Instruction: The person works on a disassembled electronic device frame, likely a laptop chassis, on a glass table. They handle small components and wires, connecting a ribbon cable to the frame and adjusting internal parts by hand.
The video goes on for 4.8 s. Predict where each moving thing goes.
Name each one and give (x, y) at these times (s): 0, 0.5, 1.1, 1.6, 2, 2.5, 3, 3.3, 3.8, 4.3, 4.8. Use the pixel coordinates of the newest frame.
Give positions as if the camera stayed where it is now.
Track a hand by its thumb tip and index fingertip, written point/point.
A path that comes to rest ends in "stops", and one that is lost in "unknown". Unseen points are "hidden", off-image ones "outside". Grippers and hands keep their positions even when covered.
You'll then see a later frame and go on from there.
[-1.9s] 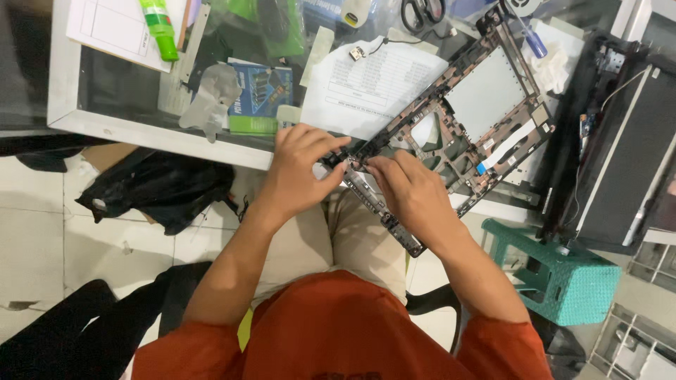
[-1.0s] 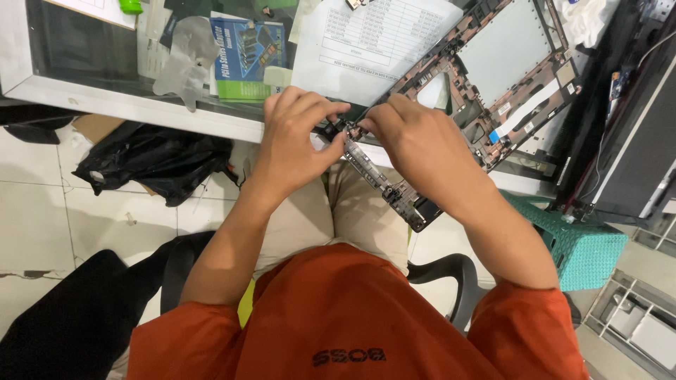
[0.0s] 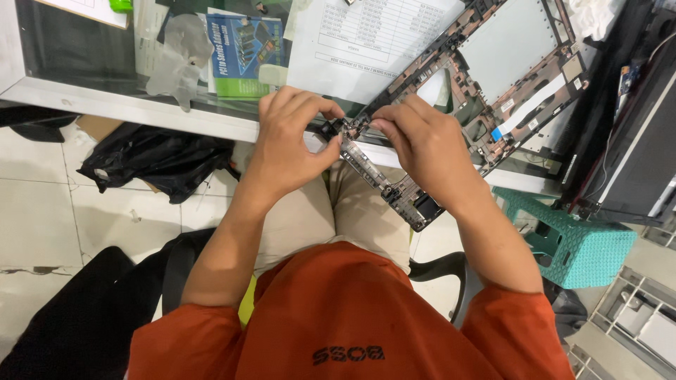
left hand: (337, 141)/(342, 116) (341, 138)/(338, 123) (339, 137)/(339, 118) (338, 135)/(341, 114) (341, 136)/(341, 117) (334, 145)/(336, 133) (329, 151)/(342, 134) (332, 152)/(337, 134) (330, 149)/(337, 136) (338, 126)/(341, 108) (342, 132)/(345, 111)
right hand: (375, 116)/(375, 118) (383, 121)/(380, 118) (379, 126)/(377, 119) (374, 129)/(370, 124) (444, 122)/(439, 117) (355, 131)/(353, 128) (356, 135)/(350, 131) (350, 140)/(347, 134) (358, 142)/(346, 134) (356, 124)/(379, 98) (358, 130)/(356, 129)

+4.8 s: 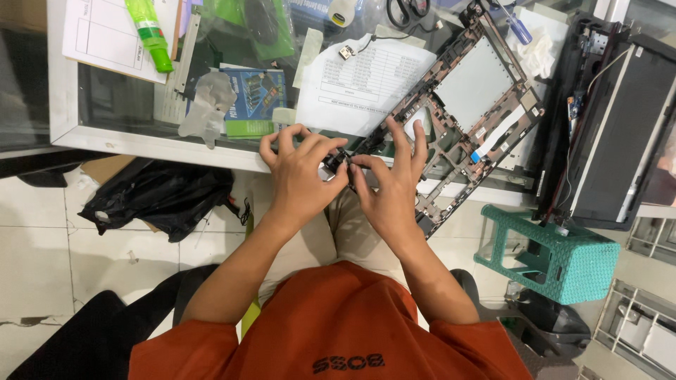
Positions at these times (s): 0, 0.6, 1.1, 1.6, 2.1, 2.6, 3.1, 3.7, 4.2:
laptop chassis frame: (446, 122) (454, 124) (456, 130) (454, 129) (454, 130) (454, 133) stops
left hand: (343, 162)/(345, 145) (350, 182)/(338, 154) (361, 191)/(347, 167) (358, 191)/(347, 168) (357, 190)/(347, 167) (357, 191)/(346, 168) (354, 189)/(341, 163) (353, 188)/(347, 170) (355, 177)/(347, 159)
right hand: (357, 160)/(355, 159) (427, 173)/(432, 170) (385, 155)/(383, 152) (383, 152)/(379, 148) (379, 172)/(375, 167) (377, 169)/(374, 166) (378, 169)/(373, 166) (390, 167)/(384, 163) (395, 168)/(388, 165)

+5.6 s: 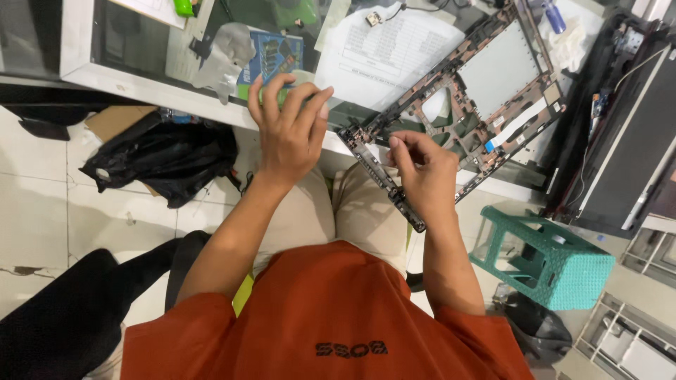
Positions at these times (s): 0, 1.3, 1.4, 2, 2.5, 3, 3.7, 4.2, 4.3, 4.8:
left hand: (325, 107)/(332, 90) (352, 150)/(362, 140) (351, 151)/(359, 138) (341, 145)/(352, 129) (357, 157)/(361, 117) (352, 153)/(356, 122) stops
right hand: (395, 141)/(391, 138) (389, 126)/(390, 123) (387, 127)/(388, 124) (426, 144)/(424, 140) (367, 142)/(369, 139) (365, 136)/(364, 135) (365, 137)/(365, 139) (362, 139)/(359, 138) (365, 141)/(363, 138) (376, 146)/(366, 137)

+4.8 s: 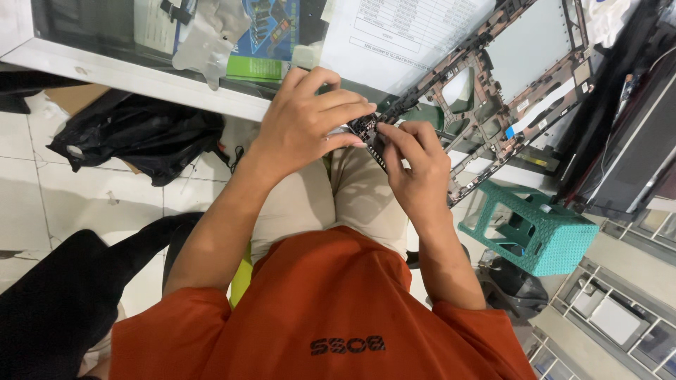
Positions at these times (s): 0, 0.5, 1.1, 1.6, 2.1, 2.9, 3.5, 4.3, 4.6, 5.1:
left hand: (361, 147)/(372, 106) (362, 145)/(372, 105) (362, 145)/(372, 105) (368, 146)/(373, 111) (370, 142)/(374, 111) (377, 138)/(379, 104) (371, 136)/(379, 105) (414, 196)/(407, 189) (450, 302)/(450, 291) (452, 356)/(454, 344)
right hand: (392, 136)/(382, 126) (390, 138)/(378, 128) (378, 128)/(377, 126) (468, 108)/(444, 148) (462, 111)/(440, 149) (409, 126)/(388, 117) (390, 114)/(395, 122) (461, 206)/(455, 199) (461, 278)/(457, 272) (453, 329)/(456, 326)

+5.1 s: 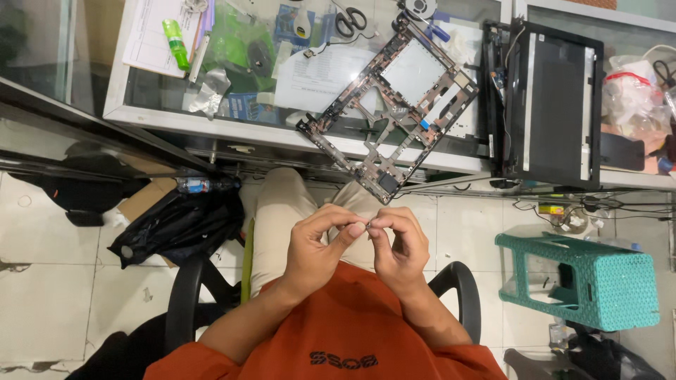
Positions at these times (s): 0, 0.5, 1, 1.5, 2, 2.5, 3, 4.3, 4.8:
laptop chassis frame: (393, 106) (393, 106) (393, 106) (391, 103) (394, 102) (397, 93) (395, 92) (395, 88) (394, 85)
left hand: (362, 225)/(366, 222) (366, 236)/(370, 228) (349, 195)/(337, 174) (324, 159)/(312, 116) (335, 168)/(313, 120) (340, 163)/(324, 127) (335, 157)/(324, 135) (330, 148)/(321, 132) (322, 127)/(326, 128)
right hand: (372, 223)/(375, 222) (378, 225)/(378, 222) (390, 205)/(391, 201) (407, 187)/(407, 187) (418, 175)/(420, 174) (343, 144)/(345, 139) (333, 143)/(334, 139) (338, 138)/(335, 134) (337, 135)/(335, 131)

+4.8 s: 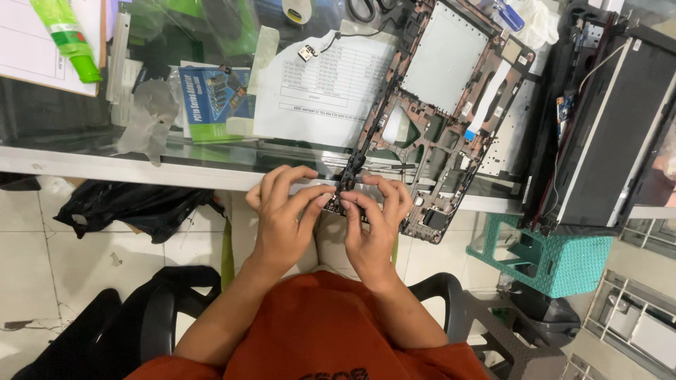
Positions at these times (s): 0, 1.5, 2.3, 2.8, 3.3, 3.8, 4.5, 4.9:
laptop chassis frame: (431, 120) (416, 128) (417, 121) (420, 123) (420, 127) (425, 132) (428, 133) (430, 137)
left hand: (327, 193)/(331, 190) (321, 192)/(326, 173) stops
right hand: (346, 197)/(343, 195) (341, 195)/(337, 195) (339, 194)/(337, 196) (342, 195)/(340, 198) (344, 204)/(338, 200) (345, 203)/(338, 199) (357, 208)/(342, 202) (353, 206)/(346, 204)

